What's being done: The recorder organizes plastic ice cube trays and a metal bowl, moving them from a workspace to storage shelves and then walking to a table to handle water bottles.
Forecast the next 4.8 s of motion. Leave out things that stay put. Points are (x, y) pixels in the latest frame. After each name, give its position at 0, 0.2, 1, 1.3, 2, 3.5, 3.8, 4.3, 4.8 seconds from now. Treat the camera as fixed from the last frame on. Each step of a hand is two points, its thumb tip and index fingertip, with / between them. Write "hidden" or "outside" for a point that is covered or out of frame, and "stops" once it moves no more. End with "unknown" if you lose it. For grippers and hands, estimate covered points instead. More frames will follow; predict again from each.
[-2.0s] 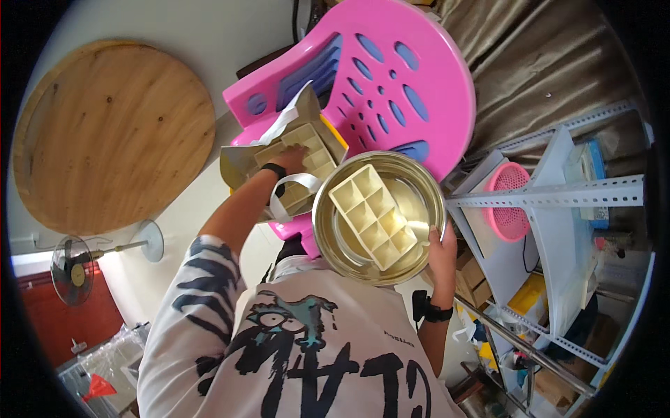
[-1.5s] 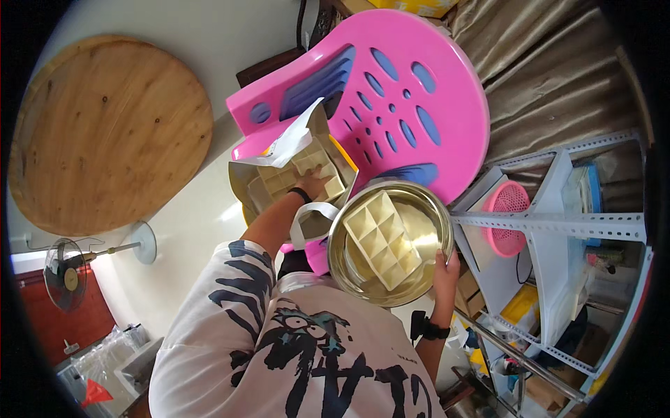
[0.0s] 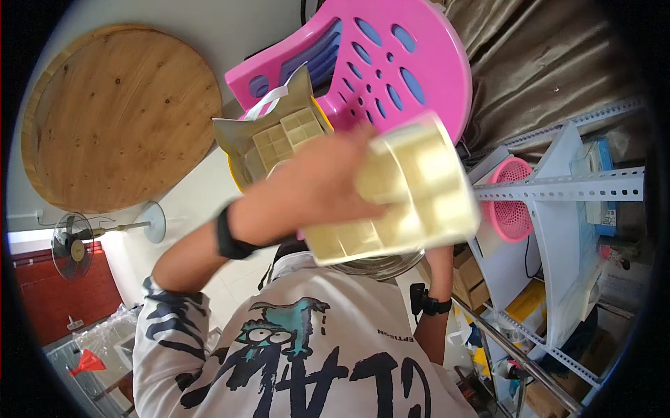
cream plastic ice cube tray: (389, 193) (261, 139) (269, 143) (270, 144) (271, 156) (263, 143) hidden hidden hidden
stainless steel bowl: (377, 261) (375, 211) (372, 211) (372, 210) (374, 210) (334, 108) (257, 128) (275, 127) (267, 117)
yellow and white tote bag: (272, 136) (272, 136) (272, 136) (272, 136) (272, 136) (257, 134) (268, 135) (243, 145) (265, 150)
left hand: (378, 197)/(374, 147) (268, 119)/(266, 132) (268, 154)/(265, 142) (266, 146)/(264, 146) (261, 159)/(254, 154) (235, 116)/(233, 100) (229, 99)/(225, 105) (226, 107)/(214, 113) (224, 155)/(221, 137)
right hand: (427, 221)/(432, 208) (430, 220)/(433, 208) (426, 227)/(428, 221) (424, 229)/(424, 225) (425, 230)/(427, 224) (411, 172)/(413, 156) (329, 143)/(328, 135) (332, 143)/(338, 142) (328, 147)/(334, 150)

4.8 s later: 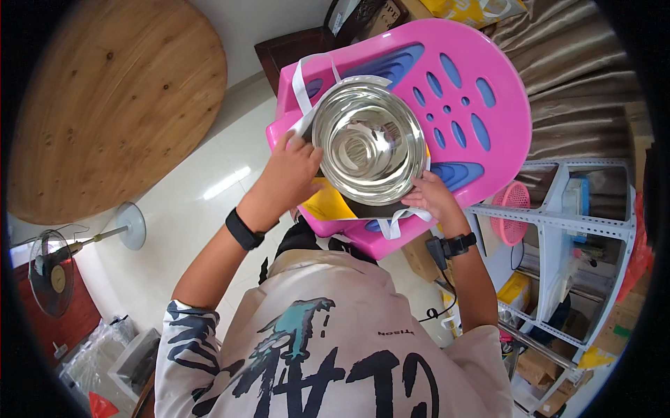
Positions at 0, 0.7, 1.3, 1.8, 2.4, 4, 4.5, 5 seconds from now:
stainless steel bowl: (368, 143) (364, 149) (364, 149) (374, 151) (404, 157) (429, 412) (471, 367) (506, 298)
yellow and white tote bag: (345, 172) (356, 160) (364, 155) (373, 155) (377, 167) outside (473, 382) (504, 310)
left hand: (320, 182)/(321, 162) (314, 183)/(319, 168) (297, 101)/(279, 83) (313, 88)/(318, 87) (389, 203)/(373, 188) outside/(414, 415) (451, 366)/(461, 361) (451, 272)/(446, 290)
right hand: (411, 176)/(408, 177) (387, 210)/(393, 201) (432, 213)/(444, 208) (399, 200)/(398, 210) (357, 215)/(370, 191) outside (456, 371)/(463, 366) (516, 325)/(520, 323)

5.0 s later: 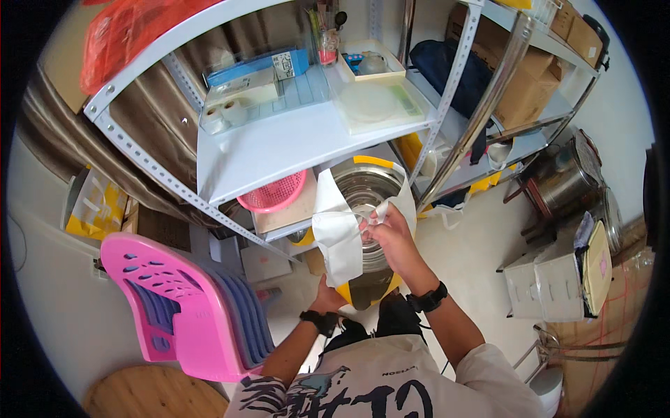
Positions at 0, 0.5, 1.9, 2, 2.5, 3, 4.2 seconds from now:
yellow and white tote bag: (361, 230) (360, 182) (363, 169) (362, 170) (344, 188) hidden hidden
left hand: (326, 271)/(354, 274) (343, 215)/(363, 207) (324, 161)/(325, 154) (323, 162)/(326, 155) (236, 279)/(233, 273) outside outside
right hand: (373, 226)/(373, 216) (374, 158)/(366, 148) (379, 158)/(375, 149) (380, 154)/(380, 148) (324, 315)/(315, 305) outside outside

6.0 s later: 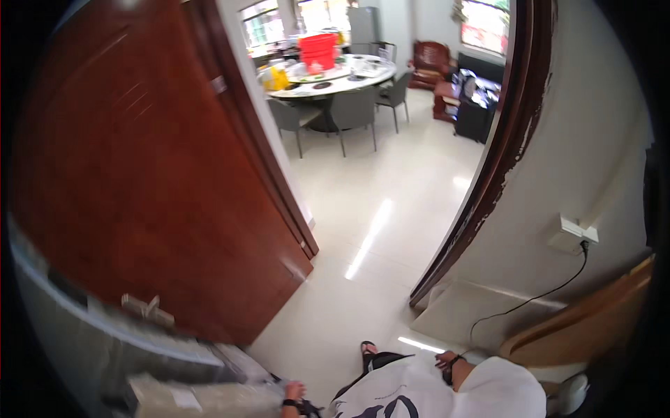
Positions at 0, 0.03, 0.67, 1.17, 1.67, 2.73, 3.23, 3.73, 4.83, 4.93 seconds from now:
left hand: (296, 382)/(302, 383) (302, 374)/(308, 377) (308, 275)/(308, 277) (330, 204)/(329, 206) (352, 166)/(351, 168) (409, 75)/(408, 76) (419, 82)/(415, 83) (417, 77)/(414, 80) (377, 62)/(375, 61) (377, 62)/(375, 61)
right hand: (432, 356)/(434, 360) (427, 353)/(429, 357) (401, 271)/(400, 276) (399, 245)/(401, 247) (428, 130)/(428, 133) (462, 93)/(462, 96) (444, 102)/(444, 105) (455, 90)/(454, 90) (429, 71)/(430, 72) (428, 72)/(429, 74)

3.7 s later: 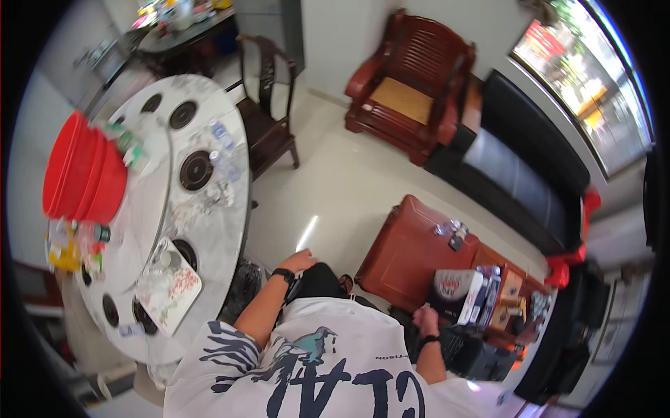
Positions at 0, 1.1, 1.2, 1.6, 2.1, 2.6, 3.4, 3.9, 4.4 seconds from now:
clear water bottle with white cap: (222, 136) (222, 147) (221, 148) (222, 152) (218, 86) (251, 10) (248, 21) (263, 6) (256, 15)
left hand: (317, 260)/(309, 256) (211, 146)/(201, 146) (207, 150)/(199, 150) (208, 155)/(200, 157) (221, 86)/(210, 86) (245, 2)/(237, 7) (248, 73)/(248, 78) (262, 1)/(259, 4) (252, 9)/(257, 17)
right hand: (424, 307)/(420, 309) (395, 154)/(395, 158) (392, 150)/(392, 154) (386, 106)/(386, 111) (304, 41)/(306, 43) (259, 21)/(242, 24) (254, 22)/(242, 28) (267, 11)/(258, 22) (265, 22)/(251, 22)

